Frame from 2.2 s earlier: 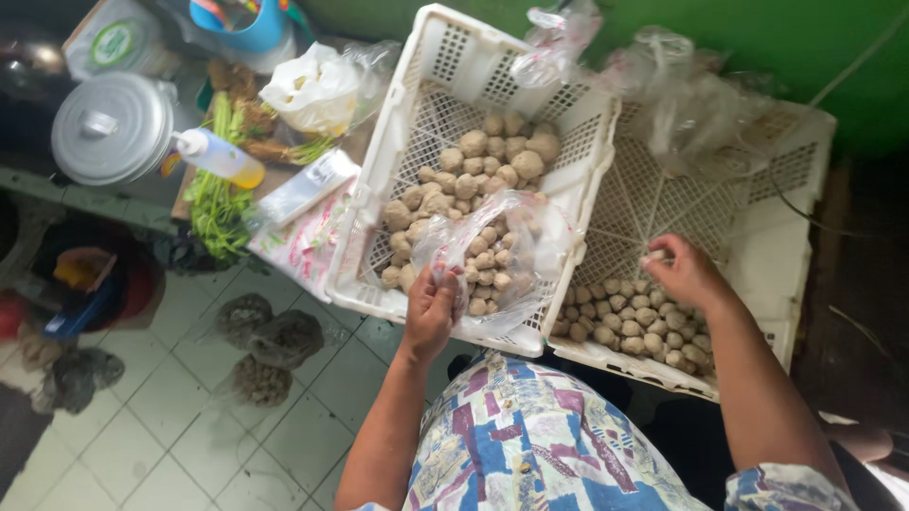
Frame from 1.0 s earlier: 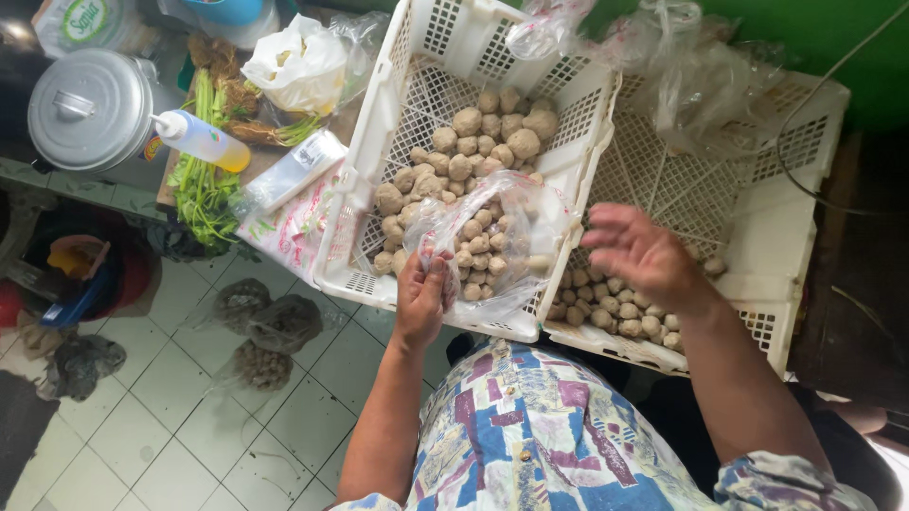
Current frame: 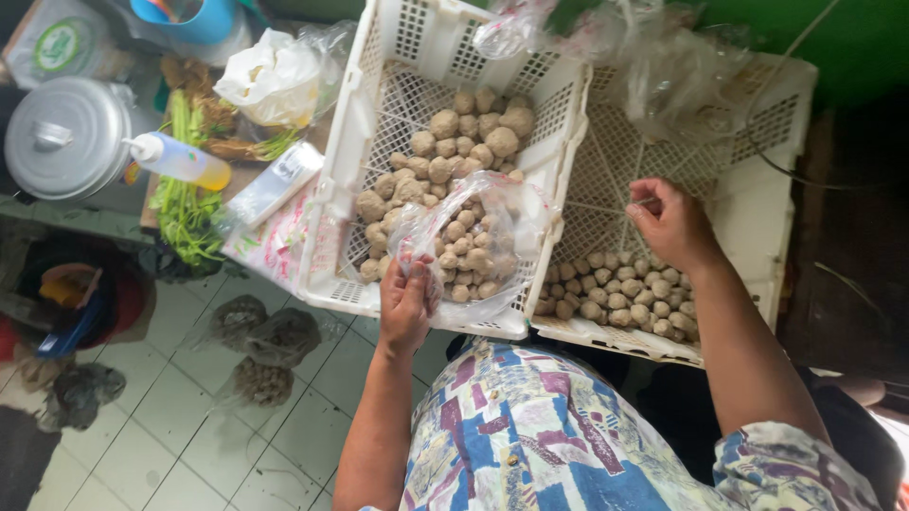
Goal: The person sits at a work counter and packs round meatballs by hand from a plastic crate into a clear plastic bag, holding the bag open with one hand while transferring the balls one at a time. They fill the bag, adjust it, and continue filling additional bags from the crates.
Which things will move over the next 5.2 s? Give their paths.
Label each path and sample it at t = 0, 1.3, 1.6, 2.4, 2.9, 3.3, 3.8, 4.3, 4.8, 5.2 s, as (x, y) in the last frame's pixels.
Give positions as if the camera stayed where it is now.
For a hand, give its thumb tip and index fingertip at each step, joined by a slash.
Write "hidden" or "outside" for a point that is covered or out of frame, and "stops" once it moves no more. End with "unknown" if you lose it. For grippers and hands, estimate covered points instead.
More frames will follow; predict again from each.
clear plastic bag of meatballs: (472, 241) (440, 262) (426, 263) (467, 241) (460, 237) (457, 241) (468, 236) (478, 235) (468, 249) (466, 244)
left hand: (418, 265)/(432, 261) (397, 277)/(411, 272) (394, 281)/(405, 274) (424, 263)/(432, 257) (421, 258)/(432, 253) (414, 266)/(423, 259) (419, 262)/(429, 257) (425, 257)/(436, 252) (424, 261)/(436, 257) (411, 264)/(423, 259)
right hand: (629, 208)/(632, 187) (592, 266)/(572, 250) (571, 265)/(568, 251) (599, 253)/(579, 245) (530, 233)/(519, 204) (583, 256)/(566, 243) (579, 221)/(571, 202) (660, 256)/(651, 241) (565, 260)/(554, 215) (642, 251)/(638, 223)

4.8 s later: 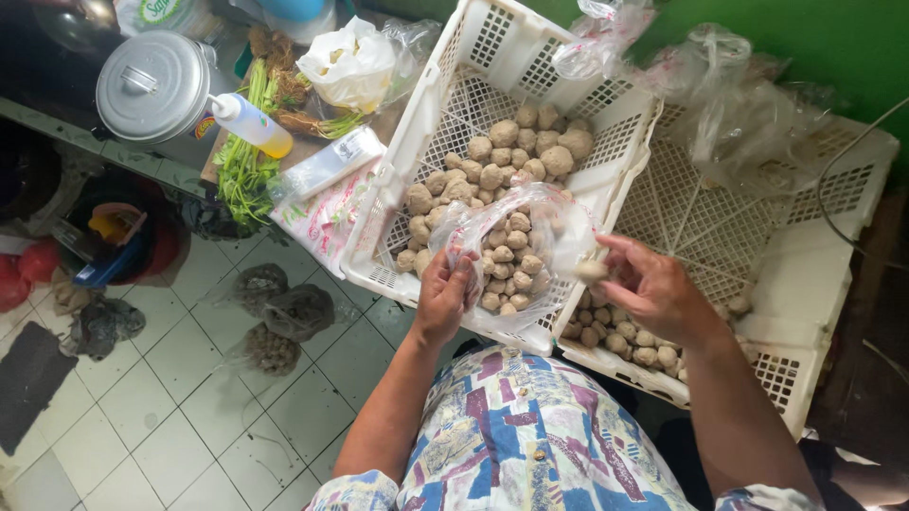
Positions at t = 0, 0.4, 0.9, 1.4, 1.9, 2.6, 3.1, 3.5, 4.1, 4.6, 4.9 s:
left hand: (465, 261)/(476, 259) (453, 261)/(465, 259) (462, 257)/(472, 256) (464, 266)/(474, 265) (465, 263)/(476, 261) (461, 253)/(472, 253) (460, 255)/(471, 254) (460, 255)/(471, 254) (444, 261)/(456, 257) (450, 263)/(460, 260) (456, 262)/(467, 260)
right hand: (599, 286)/(596, 243) (668, 295)/(669, 268) (631, 285)/(620, 253) (654, 302)/(656, 292) (639, 263)/(643, 244) (612, 264)/(611, 247) (633, 295)/(635, 292) (620, 255)/(614, 243) (605, 301)/(608, 287) (573, 300)/(570, 276) (584, 301)/(581, 284)

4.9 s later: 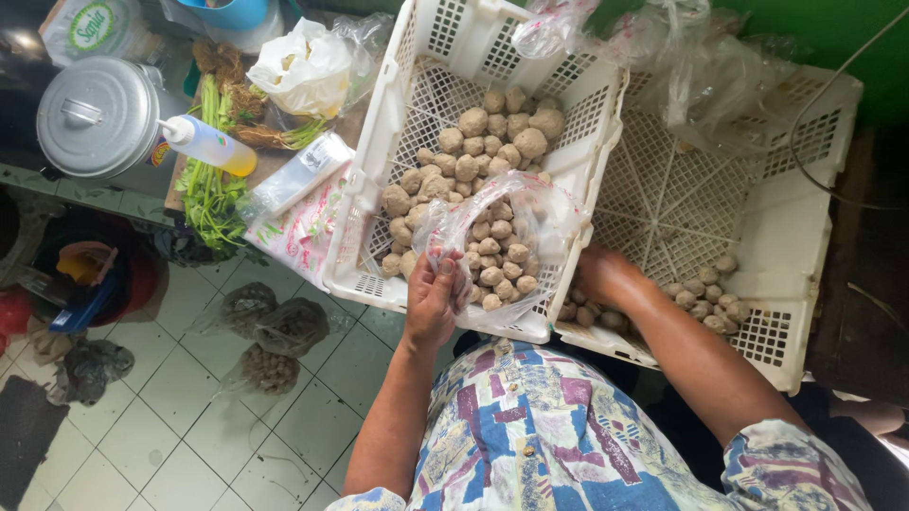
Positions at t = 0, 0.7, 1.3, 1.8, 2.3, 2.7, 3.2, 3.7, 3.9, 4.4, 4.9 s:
clear plastic bag of meatballs: (497, 248) (490, 246) (470, 260) (484, 255) (500, 247) (496, 243) (491, 256) (485, 261) (490, 261) (495, 247) (509, 250)
left hand: (447, 261)/(459, 257) (445, 262)/(455, 256) (431, 274)/(444, 266) (441, 270)/(453, 264) (454, 262)/(465, 255) (449, 262)/(458, 257) (447, 270)/(456, 263) (441, 273)/(450, 266) (446, 272)/(455, 265) (447, 266)/(455, 257) (455, 267)/(464, 259)
right hand: (581, 282)/(576, 264) (575, 270)/(572, 253) (588, 251)/(601, 240) (589, 256)/(591, 238) (598, 273)/(601, 262) (609, 259)/(611, 244) (606, 285)/(606, 271) (554, 289)/(548, 280) (554, 258)/(546, 237) (620, 297)/(601, 286) (603, 275)/(593, 249)

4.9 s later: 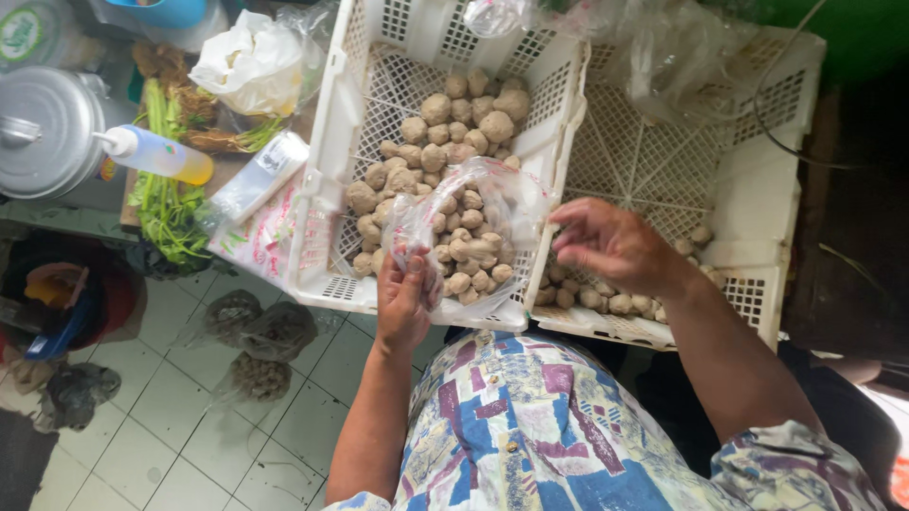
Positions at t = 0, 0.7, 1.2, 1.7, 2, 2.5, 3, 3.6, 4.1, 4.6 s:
clear plastic bag of meatballs: (469, 237) (457, 236) (449, 239) (458, 239) (455, 248) (454, 238) (460, 252) (455, 238) (461, 231) (496, 222)
left hand: (414, 260)/(424, 251) (411, 259)/(421, 250) (405, 259)/(411, 247) (415, 258)/(421, 247) (416, 263)/(422, 254) (402, 259)/(408, 254) (412, 269)/(416, 264) (403, 260)/(409, 253) (409, 256)/(415, 249) (437, 247)/(442, 240)
right hand: (563, 256)/(552, 229) (576, 276)/(576, 257) (582, 267)/(578, 244) (524, 265)/(532, 269) (520, 227)/(516, 204) (605, 295)/(585, 282) (519, 286)/(501, 244) (625, 264)/(658, 236) (587, 288)/(602, 244) (623, 209)/(618, 187)

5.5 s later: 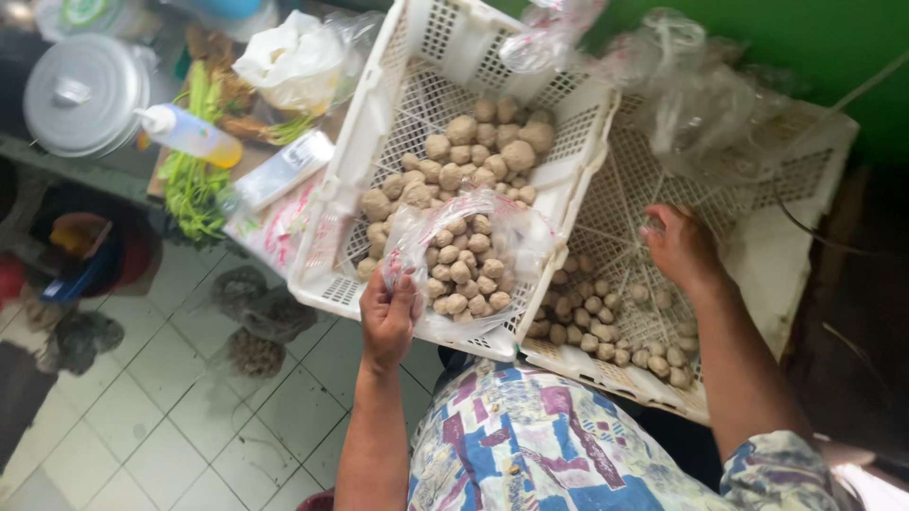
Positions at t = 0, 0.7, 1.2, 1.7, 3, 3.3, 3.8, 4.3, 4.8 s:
clear plastic bag of meatballs: (466, 263) (414, 282) (401, 294) (410, 290) (419, 287) (427, 280) (415, 286) (418, 283) (428, 279)
left hand: (407, 278)/(416, 271) (361, 295)/(370, 293) (354, 307)/(363, 306) (360, 304)/(370, 302) (371, 300)/(380, 294) (375, 292)/(385, 289) (367, 300)/(378, 293) (367, 297)/(375, 295) (375, 298)/(383, 290)
right hand: (638, 226)/(644, 205) (509, 288)/(508, 255) (537, 282)/(531, 263) (502, 281)/(500, 260) (568, 237)/(580, 231) (518, 290)/(515, 272) (465, 328)/(458, 288) (567, 301)/(557, 282) (563, 265)/(562, 247)

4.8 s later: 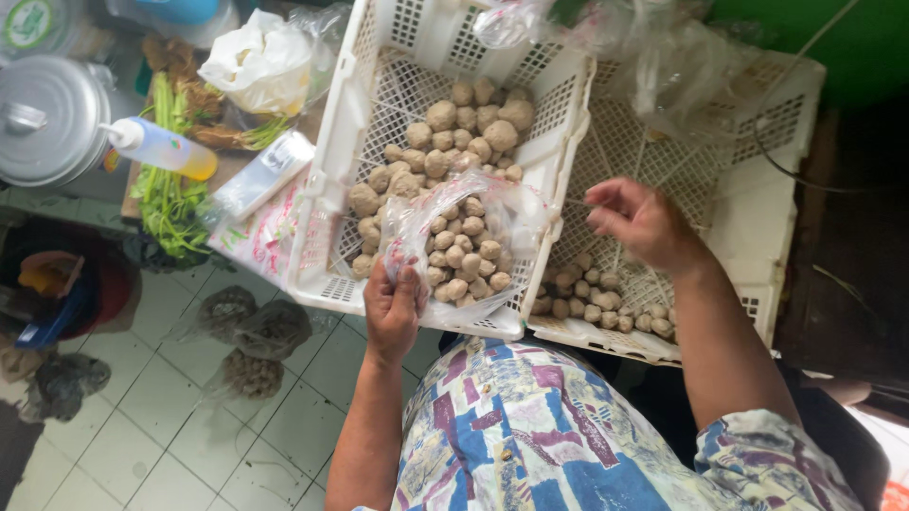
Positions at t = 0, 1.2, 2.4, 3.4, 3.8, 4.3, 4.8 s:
clear plastic bag of meatballs: (462, 244) (461, 245) (443, 252) (448, 263) (448, 260) (451, 254) (455, 252)
right hand: (595, 216)/(591, 199) (665, 278)/(658, 259) (635, 274)/(604, 264) (581, 272)/(573, 249) (535, 271)/(529, 242) (598, 275)/(599, 268) (568, 261)/(568, 246)

